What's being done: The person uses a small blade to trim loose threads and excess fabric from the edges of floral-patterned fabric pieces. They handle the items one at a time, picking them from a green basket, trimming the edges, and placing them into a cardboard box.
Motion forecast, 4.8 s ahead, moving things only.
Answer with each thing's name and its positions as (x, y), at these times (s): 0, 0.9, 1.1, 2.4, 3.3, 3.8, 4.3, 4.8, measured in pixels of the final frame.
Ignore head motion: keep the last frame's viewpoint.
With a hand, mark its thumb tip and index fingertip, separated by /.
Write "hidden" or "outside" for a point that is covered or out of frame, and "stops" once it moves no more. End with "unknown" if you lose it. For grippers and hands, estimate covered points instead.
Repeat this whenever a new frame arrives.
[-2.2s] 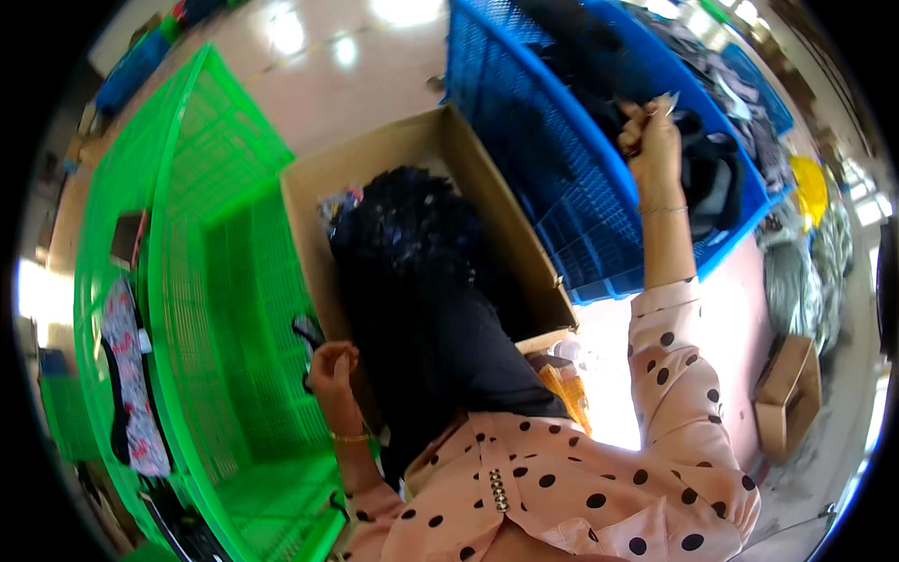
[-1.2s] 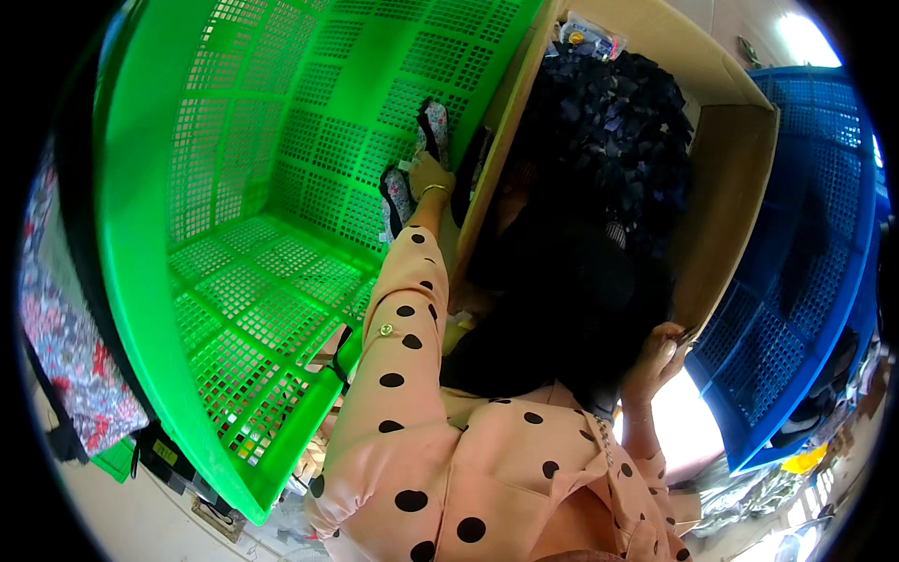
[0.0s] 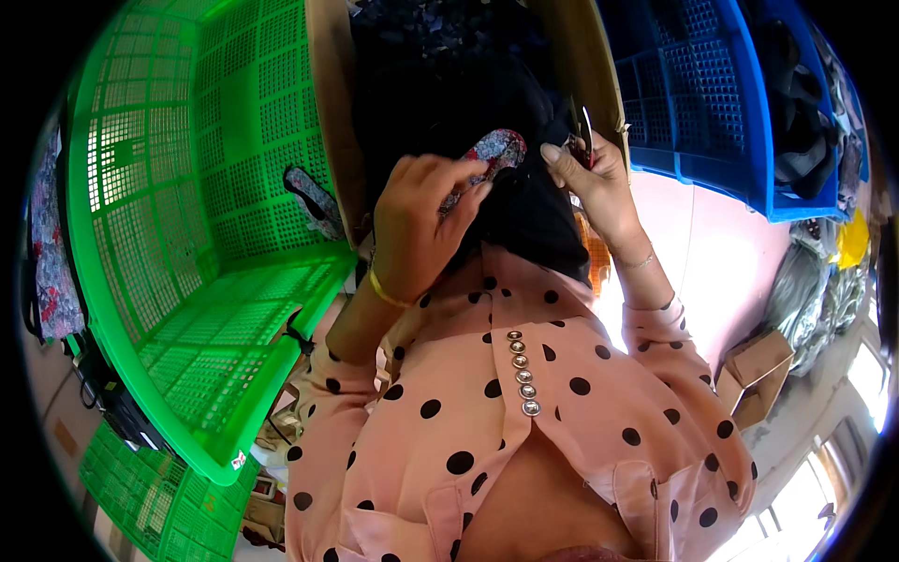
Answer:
metal thread snips: (583, 138) (537, 172) (533, 172) (534, 175) (564, 232) (532, 215) (507, 203) (500, 200)
floral shoe upper with black lining: (478, 169) (449, 213) (449, 213) (503, 226) (527, 315) (506, 294) (480, 229) (482, 242)
left hand: (484, 193)/(482, 171) (535, 153)/(524, 151) (540, 147)/(526, 146) (508, 194)/(513, 178) (492, 312)/(513, 249) (508, 336)/(518, 298) (470, 253)/(482, 229) (448, 161)/(442, 152)
right hand: (543, 151)/(552, 165) (537, 185)/(555, 194) (535, 183)/(557, 191) (527, 193)/(561, 178) (542, 299)/(532, 269) (530, 297)/(516, 252) (495, 256)/(502, 226) (513, 212)/(517, 186)

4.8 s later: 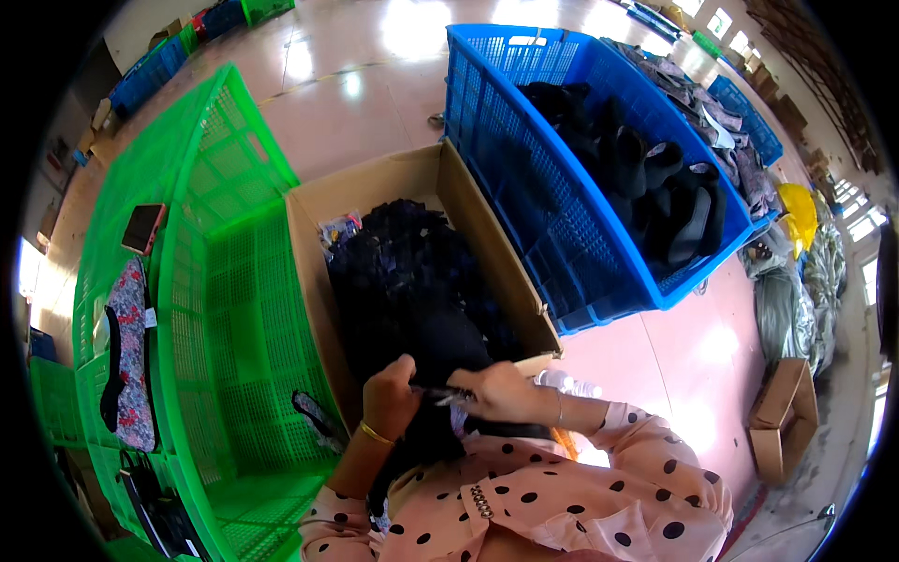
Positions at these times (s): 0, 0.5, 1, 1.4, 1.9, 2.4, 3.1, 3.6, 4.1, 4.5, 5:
metal thread snips: (449, 393) (478, 365) (500, 357) (501, 361) (471, 367) (468, 335) (482, 393) (513, 400) (504, 392) (484, 403) (516, 394)
floral shoe upper with black lining: (438, 419) (453, 395) (455, 401) (462, 398) (459, 395) (449, 391) (404, 388) (465, 428) (474, 426) (479, 427) (467, 418)
left hand: (413, 376)/(407, 371) (411, 378)/(414, 368) (452, 372)/(448, 359) (459, 363)/(454, 361) (453, 357)/(446, 354) (405, 358)/(395, 329) (372, 379)/(373, 368) (435, 440)/(430, 438) (459, 408)/(456, 404) (460, 403)/(460, 400) (457, 444)/(445, 429)
right hand: (460, 399)/(458, 382) (474, 370)/(479, 356) (495, 366)/(505, 363) (495, 372)/(510, 366) (468, 376)/(487, 369) (451, 349)/(462, 344) (470, 416)/(465, 372) (502, 411)/(494, 395) (499, 410)/(503, 390) (487, 412)/(505, 394) (502, 412)/(507, 395)

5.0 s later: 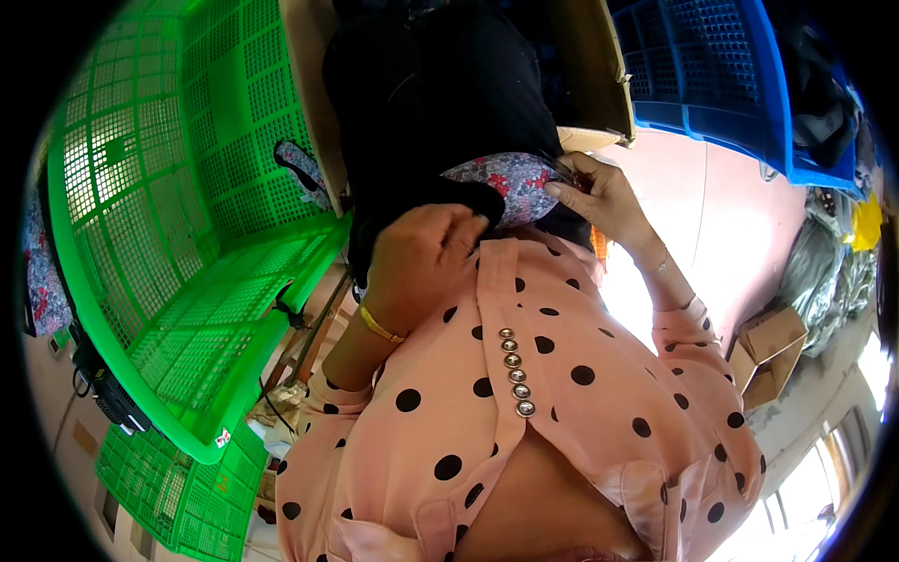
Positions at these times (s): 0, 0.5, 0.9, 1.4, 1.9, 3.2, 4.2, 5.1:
metal thread snips: (569, 176) (545, 181) (526, 188) (532, 255) (511, 99) (500, 52) outside (529, 47)
floral shoe upper with black lining: (492, 190) (446, 128) (510, 240) (502, 270) (488, 145) (480, 90) outside hidden
left hand: (470, 230)/(456, 203) (535, 200)/(491, 169) (511, 278)/(496, 218) (511, 303)/(515, 272) (485, 144)/(475, 122) (464, 72)/(456, 48) (339, 62)/(329, 50) (354, 120)/(337, 116)
right hand: (545, 194)/(555, 172) (532, 176)/(536, 164) (521, 212)/(525, 161) (517, 300)/(509, 290) (494, 137)/(501, 139) (489, 82)/(517, 59) outside (526, 44)/(520, 61)

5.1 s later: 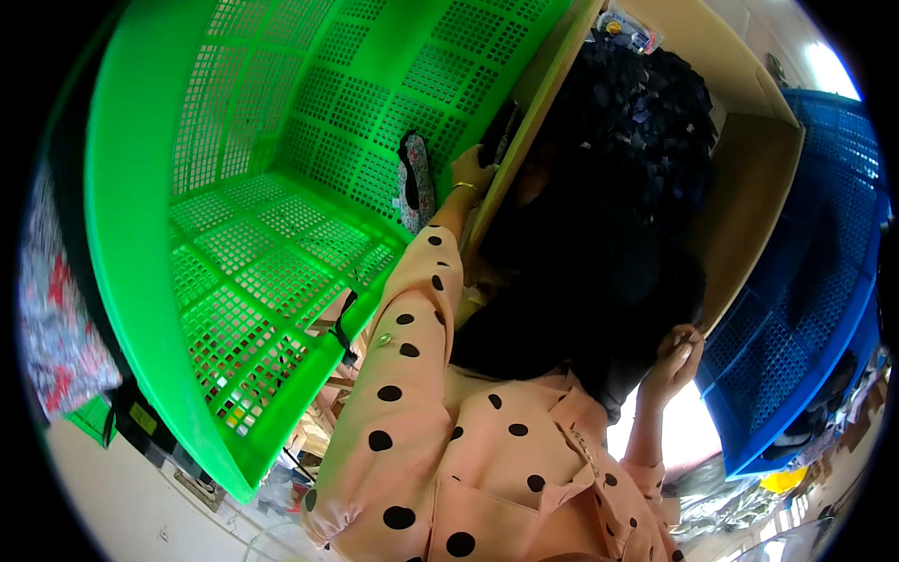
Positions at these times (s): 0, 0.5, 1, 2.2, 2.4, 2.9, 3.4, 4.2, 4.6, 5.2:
metal thread snips: (688, 339) (699, 341) (683, 385) (650, 403) (623, 400) (615, 393) (670, 391) (639, 386) (640, 396) (623, 398)
floral shoe upper with black lining: (496, 136) (493, 122) (623, 357) (556, 418) (564, 418) (560, 419) (573, 415) (577, 406) stops
left hand: (490, 168)/(477, 148) (469, 146)/(458, 135) (551, 348)/(562, 309) (625, 396)/(623, 386) (630, 395)/(627, 385) (630, 395)/(630, 385) (692, 344)/(706, 334) (608, 383)/(602, 372) (600, 392)/(598, 383) (606, 388)/(601, 381)
right hand: (690, 340)/(674, 335) (682, 341)/(675, 341) (650, 385)/(705, 352) (652, 414)/(638, 403) (625, 413)/(619, 407) (617, 406)/(618, 403) (672, 401)/(645, 397) (635, 398)/(633, 386) (629, 411)/(638, 402) (615, 416)/(636, 406)

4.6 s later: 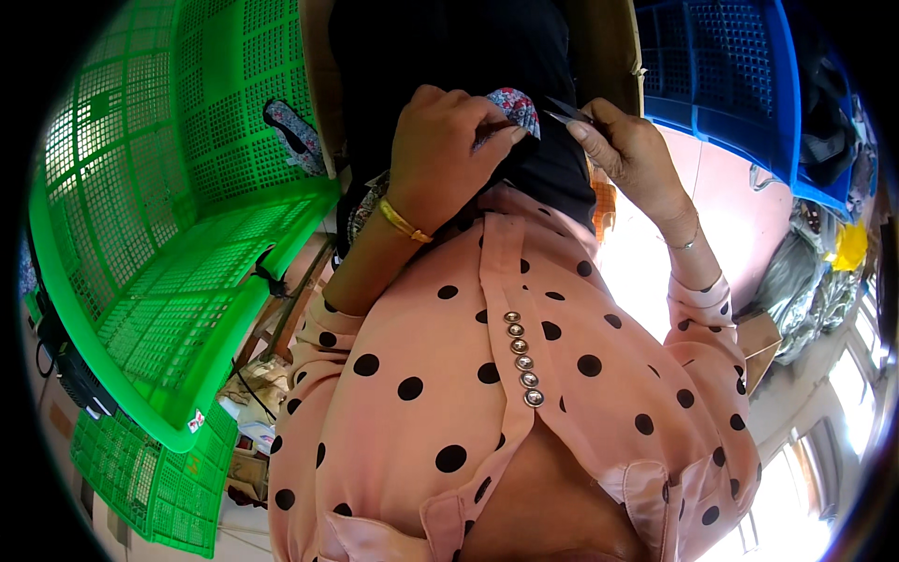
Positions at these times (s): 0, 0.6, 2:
metal thread snips: (570, 115) (547, 126) (550, 126)
floral shoe upper with black lining: (478, 152) (484, 156) (505, 177)
left hand: (506, 132)/(494, 125) (505, 120)/(495, 118) (514, 141)/(521, 121)
right hand: (567, 133)/(585, 132) (547, 145)/(583, 136) (548, 151)/(581, 129)

